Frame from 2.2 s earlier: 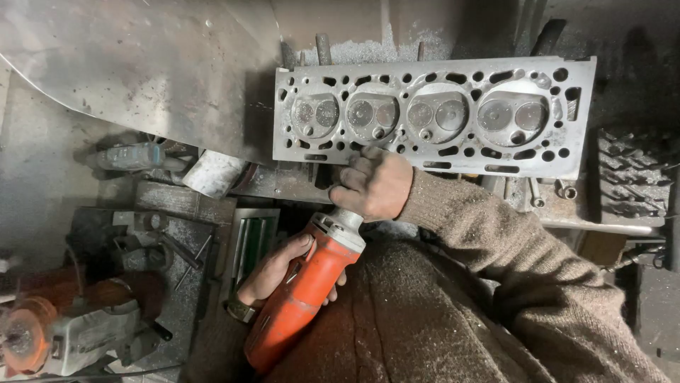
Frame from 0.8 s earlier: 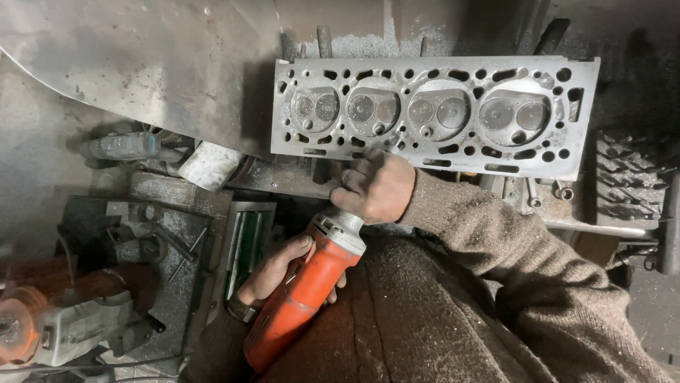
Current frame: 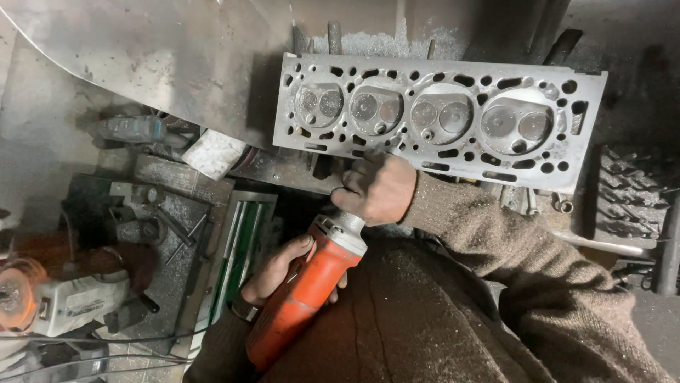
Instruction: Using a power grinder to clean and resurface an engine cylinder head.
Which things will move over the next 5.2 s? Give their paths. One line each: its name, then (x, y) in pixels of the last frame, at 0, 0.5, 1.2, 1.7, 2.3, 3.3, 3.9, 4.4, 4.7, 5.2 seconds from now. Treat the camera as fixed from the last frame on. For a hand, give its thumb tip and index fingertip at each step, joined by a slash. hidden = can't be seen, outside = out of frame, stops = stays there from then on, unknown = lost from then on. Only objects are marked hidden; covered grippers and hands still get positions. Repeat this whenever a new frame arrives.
orange power die grinder: (318, 273) (337, 285) (353, 285) (380, 277) (388, 280) (393, 286) (390, 286) (390, 283) (394, 287) (388, 288)
left hand: (313, 242)/(333, 252) (332, 249)/(345, 273) (335, 244)/(370, 262) (365, 246)/(378, 251) (367, 244)/(388, 248) (365, 246)/(398, 259) (361, 249)/(396, 261) (364, 243)/(395, 256) (364, 249)/(400, 264) (364, 248)/(399, 262)
right hand: (340, 193)/(346, 193) (343, 198)/(349, 198) (359, 212)/(351, 198) (379, 201)/(363, 192) (387, 199)/(378, 195) (403, 222)/(380, 200) (394, 211)/(377, 199) (395, 209)/(387, 196) (405, 217)/(388, 202) (394, 205)/(388, 199)

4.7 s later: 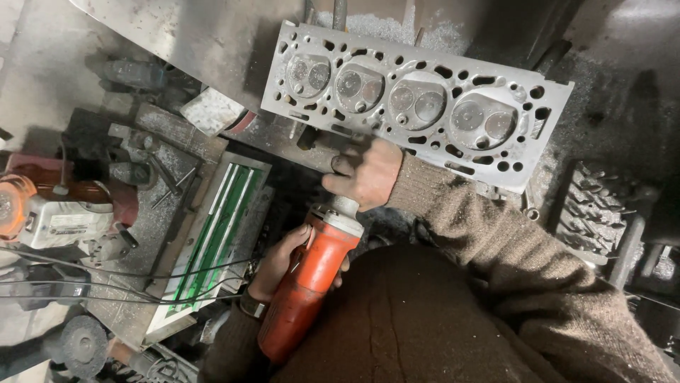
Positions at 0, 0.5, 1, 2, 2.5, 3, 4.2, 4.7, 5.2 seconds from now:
left hand: (304, 224)/(340, 246) (305, 224)/(341, 245) (302, 229)/(336, 248) (302, 228)/(338, 249) (302, 224)/(337, 244) (304, 228)/(339, 249) (312, 240)/(323, 247) (299, 242)/(310, 241) (301, 231)/(334, 255)
right hand: (333, 195)/(327, 180) (336, 187)/(336, 181) (336, 197)/(337, 185) (337, 197)/(331, 181) (335, 193)/(328, 180) (337, 191)/(333, 182) (336, 199)/(332, 190) (338, 193)/(341, 188) (335, 193)/(336, 187)

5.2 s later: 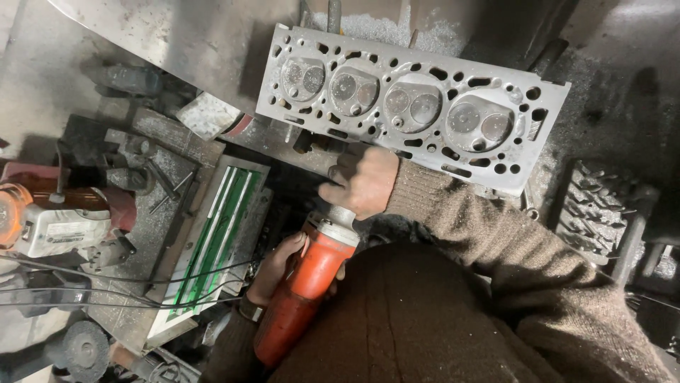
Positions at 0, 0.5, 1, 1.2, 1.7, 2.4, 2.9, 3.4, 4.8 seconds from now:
left hand: (301, 232)/(334, 256) (303, 232)/(337, 254) (301, 241)/(315, 240) (305, 231)/(337, 254) (302, 246)/(314, 247) (306, 244)/(310, 246) (301, 248)/(307, 251) (298, 249)/(309, 250) (303, 250)/(310, 254)

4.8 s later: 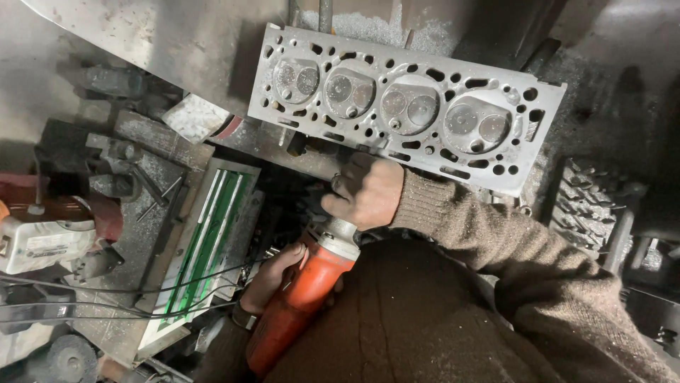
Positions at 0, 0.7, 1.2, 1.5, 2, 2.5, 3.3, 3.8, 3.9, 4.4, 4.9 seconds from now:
orange power die grinder: (313, 281) (316, 278) (318, 274) (318, 271) (323, 273) (327, 275) (263, 217) (272, 172) (271, 171) (271, 178) (266, 185)
left hand: (300, 253)/(306, 257) (302, 249)/(311, 254) (305, 246)/(316, 247) (308, 237)/(329, 241) (320, 238)/(335, 254) (317, 242)/(335, 256) (274, 188)/(297, 201) (288, 146)/(299, 168) (289, 145)/(301, 167) (288, 153)/(291, 174) (280, 153)/(286, 182)
right hand: (337, 199)/(339, 199) (342, 196)/(343, 196) (346, 198)/(334, 193) (347, 193)/(335, 186) (346, 199)/(346, 194) (353, 195)/(353, 194) (318, 157)/(328, 156) (344, 125)/(352, 125) (344, 124)/(352, 124) (341, 128)/(347, 125) (335, 128)/(344, 130)

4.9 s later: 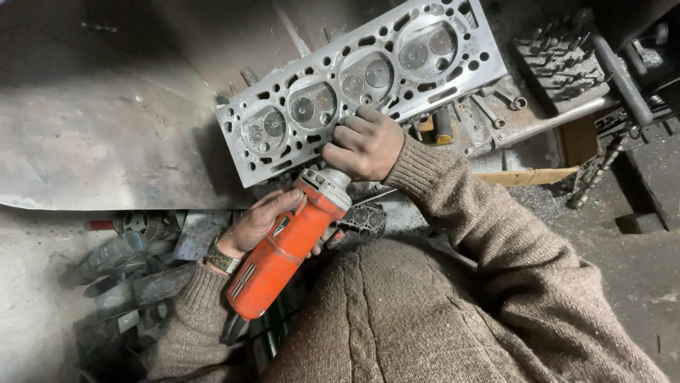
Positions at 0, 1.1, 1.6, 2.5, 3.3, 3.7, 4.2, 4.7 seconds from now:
orange power die grinder: (301, 231) (293, 238) (293, 237) (296, 245) (298, 257) (297, 258) (300, 258) (306, 257)
left hand: (295, 194)/(316, 218) (286, 197)/(313, 217) (290, 199)/(314, 220) (288, 209)/(315, 222) (285, 217)/(320, 247) (286, 218)/(322, 232) (289, 221)/(322, 245) (299, 220)/(329, 236)
right hand: (328, 147)/(337, 146) (316, 149)/(326, 149) (319, 155)/(331, 153) (314, 166)/(330, 161) (307, 179)/(319, 174) (304, 183)/(320, 175) (307, 181)/(325, 174) (315, 172)/(326, 167)

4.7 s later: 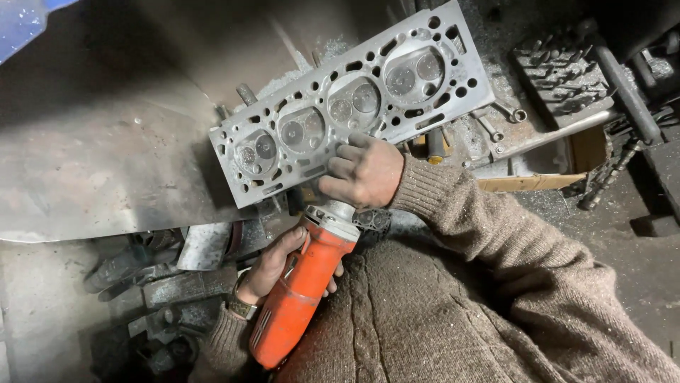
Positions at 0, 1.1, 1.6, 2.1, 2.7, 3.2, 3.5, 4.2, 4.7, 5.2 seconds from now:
orange power die grinder: (313, 267) (335, 278) (337, 274) (341, 270) (344, 265) stops
left hand: (305, 230)/(335, 245) (319, 241)/(353, 259) (324, 239)/(355, 258) (323, 235)/(358, 255) (329, 233)/(361, 246) (330, 235)/(352, 242) (333, 233)/(357, 238) (324, 228)/(359, 240) (327, 229)/(364, 242) (343, 243)/(360, 245)
right hand: (319, 183)/(330, 178) (342, 199)/(343, 189) (340, 193)/(346, 186) (342, 190)/(347, 181) (345, 188)/(348, 178) (344, 189)/(347, 180) (339, 181)/(346, 175) (339, 178)/(351, 173) (341, 179)/(353, 172) (350, 182)/(356, 174)

